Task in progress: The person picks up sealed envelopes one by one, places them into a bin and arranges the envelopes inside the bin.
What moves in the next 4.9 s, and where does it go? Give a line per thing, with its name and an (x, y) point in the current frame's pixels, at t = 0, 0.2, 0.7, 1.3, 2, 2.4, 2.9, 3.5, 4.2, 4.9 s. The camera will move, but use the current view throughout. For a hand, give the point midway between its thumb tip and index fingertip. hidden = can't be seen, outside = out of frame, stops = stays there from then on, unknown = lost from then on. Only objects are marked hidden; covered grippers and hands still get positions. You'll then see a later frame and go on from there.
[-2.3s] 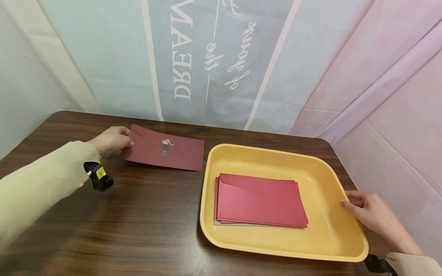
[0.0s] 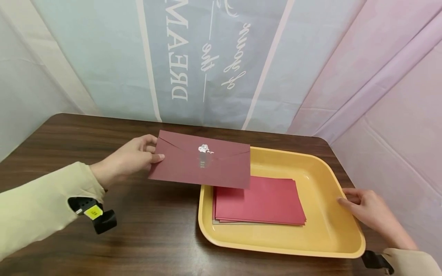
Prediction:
dark red envelope with silver emblem: (202, 159) (214, 168) (235, 178) (254, 184) (261, 190) (260, 193) (257, 196) stops
left hand: (166, 152) (178, 157) (201, 166) (224, 164) (235, 175) (231, 180) (229, 184) (228, 186) (231, 174) (203, 167)

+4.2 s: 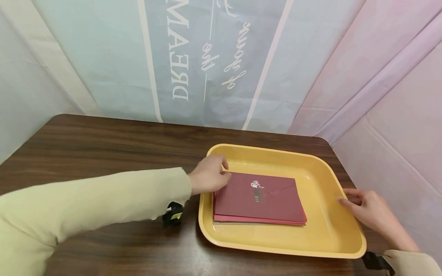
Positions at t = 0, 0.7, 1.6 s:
left hand: (231, 173) (203, 166) (176, 163)

